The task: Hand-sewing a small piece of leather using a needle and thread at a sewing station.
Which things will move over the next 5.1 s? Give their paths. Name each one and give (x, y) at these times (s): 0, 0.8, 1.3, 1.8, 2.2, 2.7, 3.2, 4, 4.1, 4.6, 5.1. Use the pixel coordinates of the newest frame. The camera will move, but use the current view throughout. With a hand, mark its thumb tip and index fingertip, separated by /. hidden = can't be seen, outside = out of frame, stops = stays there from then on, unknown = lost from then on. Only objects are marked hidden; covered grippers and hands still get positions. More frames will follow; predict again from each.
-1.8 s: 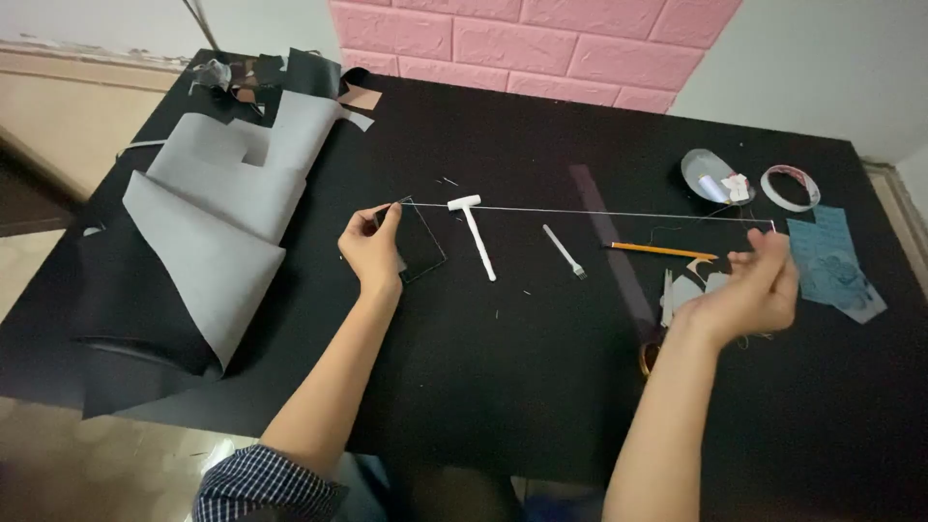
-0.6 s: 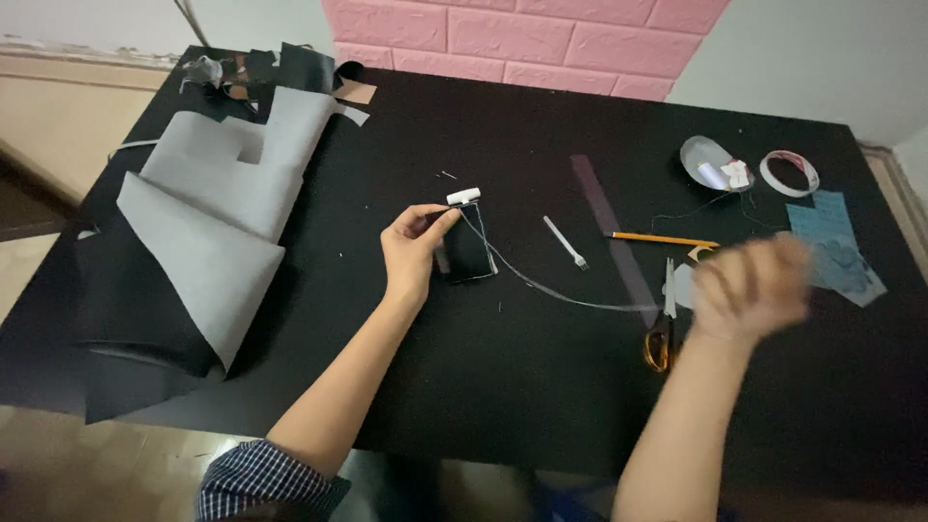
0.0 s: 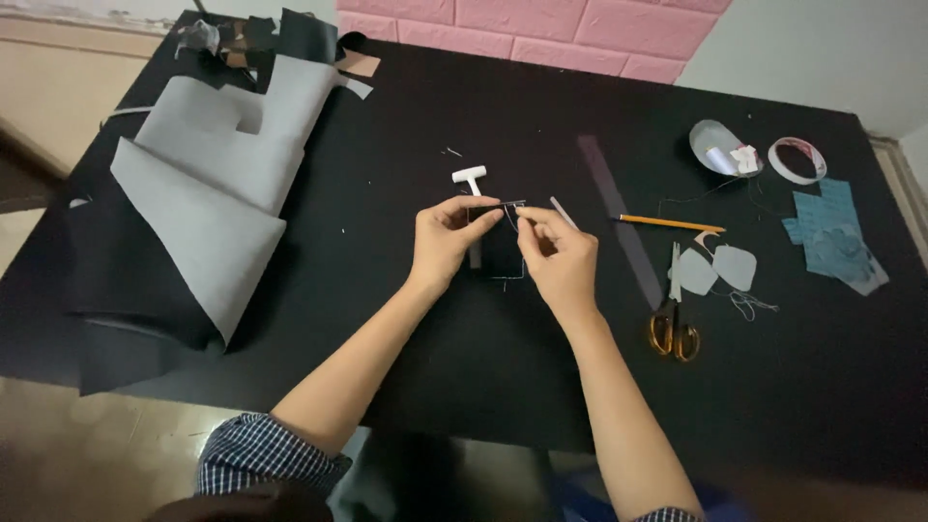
sewing needle with white thread: (515, 213) (512, 207) (513, 207) (517, 212) (518, 212) (511, 205) (470, 177) (508, 210) (515, 220) (564, 214) (699, 213)
left hand: (503, 214)/(498, 200) (506, 212)/(502, 200) (503, 217)/(510, 206) (507, 226)/(520, 212) (513, 223)/(523, 212) (507, 215)/(510, 203) (469, 188)/(465, 178) (505, 218)/(501, 205) (509, 232)/(508, 218) (515, 230)/(514, 216) (485, 211)/(485, 200)
right hand: (521, 222)/(513, 212) (519, 220)/(511, 210) (520, 219)/(512, 211) (525, 216)/(516, 217) (521, 214)/(516, 219) (518, 219)/(514, 233) (515, 218)/(504, 218) (528, 209)/(515, 215) (516, 215)/(506, 222) (601, 194)/(605, 204) (762, 215)/(756, 212)

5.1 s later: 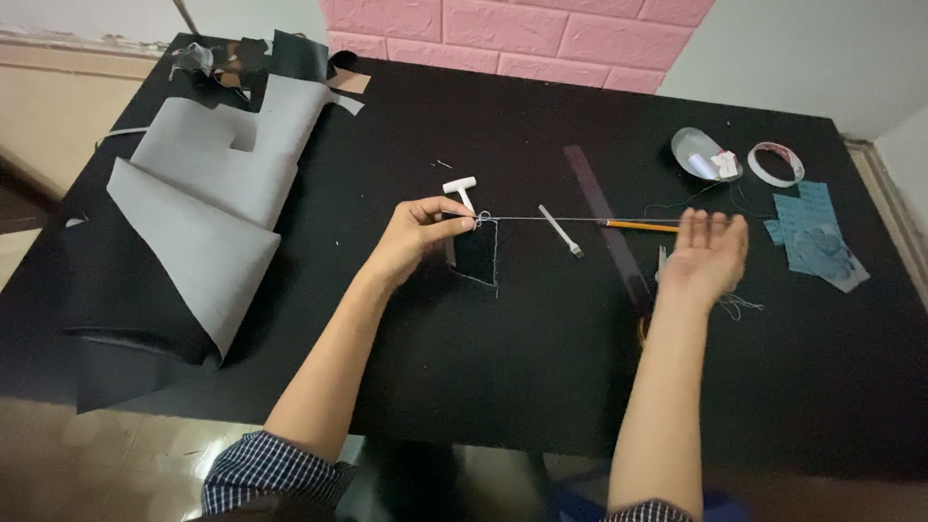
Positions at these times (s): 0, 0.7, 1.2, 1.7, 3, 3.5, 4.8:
small black leather piece: (473, 251) (446, 240) (471, 240) (493, 260) (492, 276) (492, 270) (478, 279)
sewing needle with white thread: (682, 220) (737, 267) (708, 249) (509, 237) (506, 246) stops
left hand: (475, 223)/(474, 212) (447, 211)/(447, 206) (471, 220)/(473, 212) (499, 241)/(500, 228) (499, 251)/(502, 242) (501, 249)/(502, 236) (497, 239)/(500, 243)
right hand: (741, 220)/(736, 218) (819, 281)/(819, 270) (758, 213)/(771, 199) (516, 233)/(510, 235) (515, 234)/(511, 246) (516, 236)/(513, 245) (504, 249)/(512, 208)

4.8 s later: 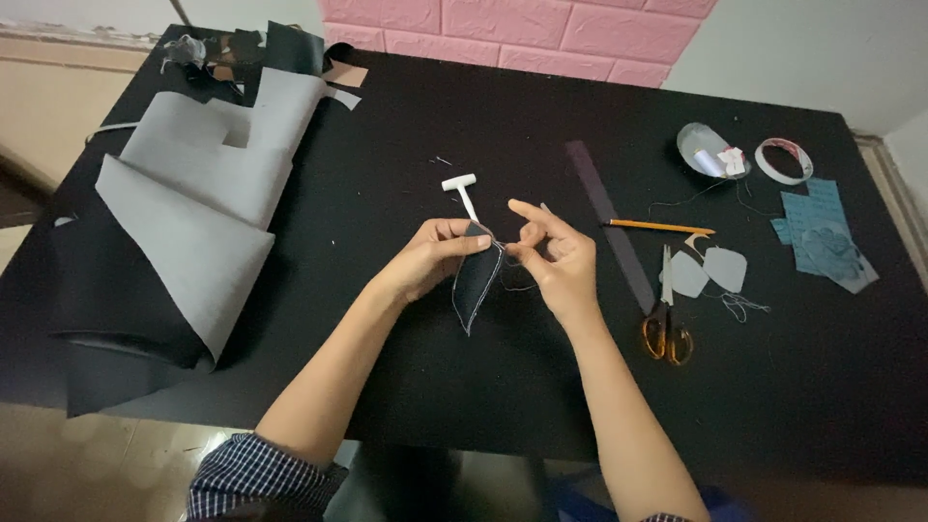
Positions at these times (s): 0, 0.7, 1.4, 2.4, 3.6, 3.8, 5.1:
small black leather piece: (476, 280) (479, 285) (492, 285) (483, 276) (451, 216) (424, 198) (411, 207)
sewing needle with white thread: (503, 248) (503, 256) (514, 254) (513, 228) (496, 231) (548, 198) (740, 254)
left hand: (495, 239)/(499, 243) (502, 253)/(504, 258) (504, 257)/(506, 250) (497, 238)/(497, 240) (435, 188)/(438, 173) (405, 178)/(402, 161) (390, 177)/(391, 170)
right hand: (502, 249)/(511, 207) (498, 259)/(498, 228) (509, 244)/(504, 212) (513, 221)/(504, 206) (499, 234)/(498, 236) (548, 212)/(548, 211) (825, 222)/(814, 214)

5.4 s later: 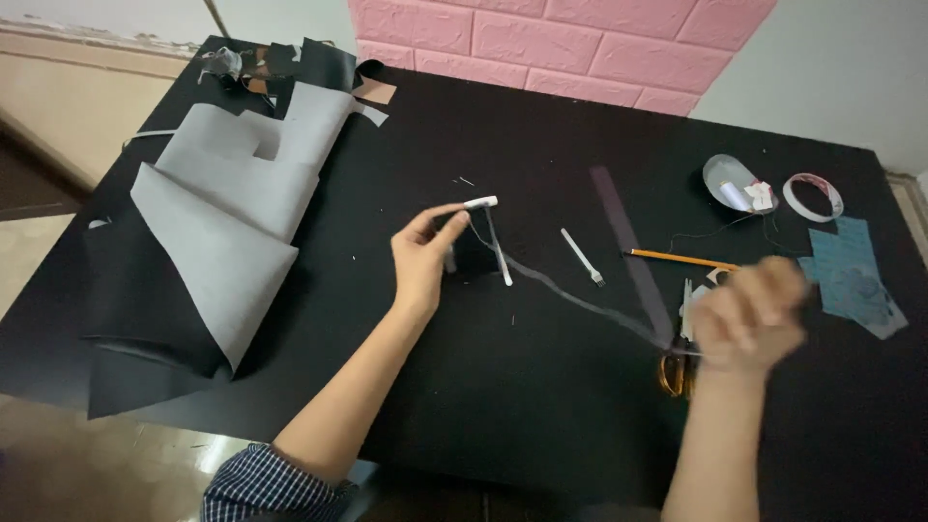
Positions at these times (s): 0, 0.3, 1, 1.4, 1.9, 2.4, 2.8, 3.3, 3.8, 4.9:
small black leather piece: (471, 244) (513, 273) (520, 287) (519, 287) (520, 285) (525, 284) (531, 285) (536, 288) (537, 292) (529, 286)
sewing needle with white thread: (699, 348) (543, 308) (534, 266) (535, 264) (536, 264) (537, 267) stops
left hand: (464, 216)/(464, 208) (513, 251)/(509, 238) (528, 270)/(526, 253) (530, 271)/(528, 255) (533, 270)/(535, 255) (529, 277)/(537, 265) (530, 282)/(537, 273) (533, 293)/(541, 285) (534, 296)/(542, 288) (535, 272)/(532, 259)
right hand: (784, 290)/(790, 302) (563, 285)/(551, 269) (541, 277)/(534, 262) (543, 280)/(536, 261) (544, 281)/(536, 263) (544, 280)/(537, 266) (545, 278)/(540, 268) (549, 281)/(541, 276) (552, 282)/(539, 285) (544, 276)/(541, 271)

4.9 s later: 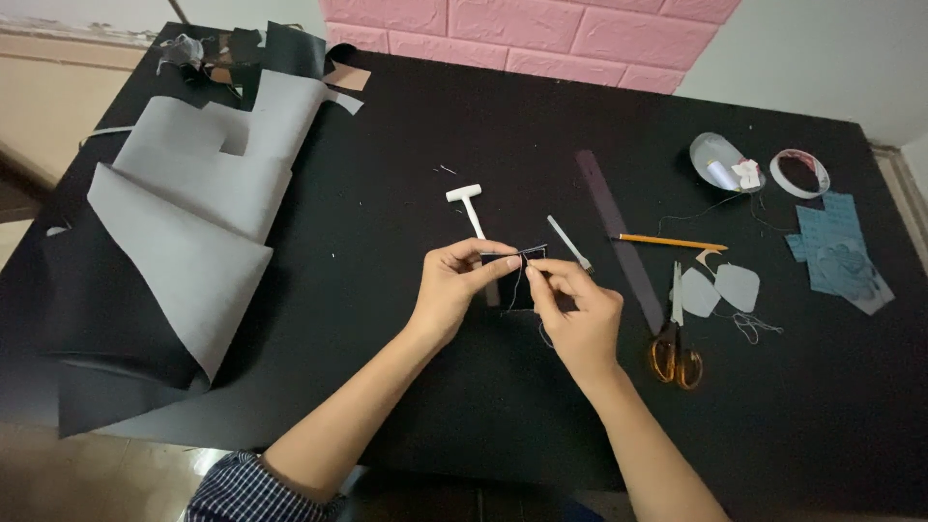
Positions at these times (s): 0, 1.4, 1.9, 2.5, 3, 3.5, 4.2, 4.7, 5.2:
left hand: (519, 266)/(515, 252) (506, 269)/(523, 268) (516, 270)/(522, 256) (518, 262)/(513, 247) (519, 261)/(516, 247) (511, 269)/(525, 258) (515, 279)/(531, 270) (507, 263)/(512, 252) (520, 276)/(531, 267)
right hand: (528, 269)/(525, 264) (530, 275)/(523, 269) (531, 274)/(525, 268) (530, 271)/(522, 261) (529, 271)/(520, 259) (524, 279)/(511, 276) (536, 273)/(523, 269) (527, 273)/(518, 285) (526, 275)/(518, 292)

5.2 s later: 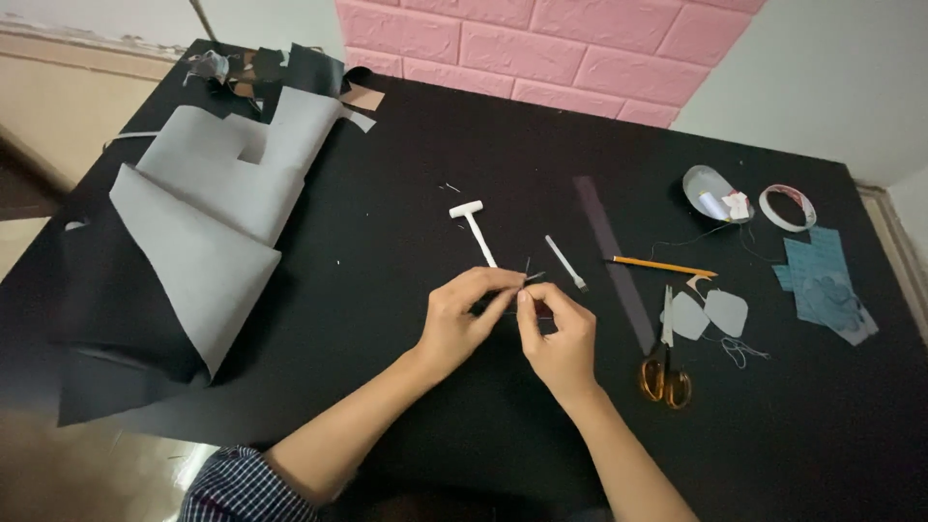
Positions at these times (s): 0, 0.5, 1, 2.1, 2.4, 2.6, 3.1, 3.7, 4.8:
small black leather piece: (512, 297) (498, 280) (509, 308) (483, 299) (487, 290) (485, 291) (478, 282) (477, 288) (460, 272)
sewing needle with white thread: (526, 273) (509, 258) (540, 286) (646, 267) (533, 274) (516, 277) (526, 301) (535, 303) (794, 281)
left hand: (517, 290)/(527, 282) (500, 269)/(508, 265) (523, 296)/(529, 295) (488, 255)/(490, 252) (488, 252)/(485, 244) (488, 254)/(485, 248) (473, 244)/(470, 237) (481, 249)/(480, 244) (457, 229)/(460, 230)
right hand: (522, 290)/(514, 306) (550, 278)/(538, 267) (554, 271)/(550, 275) (681, 233)/(681, 215) (528, 279)/(530, 275) (522, 281)/(517, 281) (528, 302)/(527, 308) (539, 307)/(534, 307) (864, 296)/(870, 273)

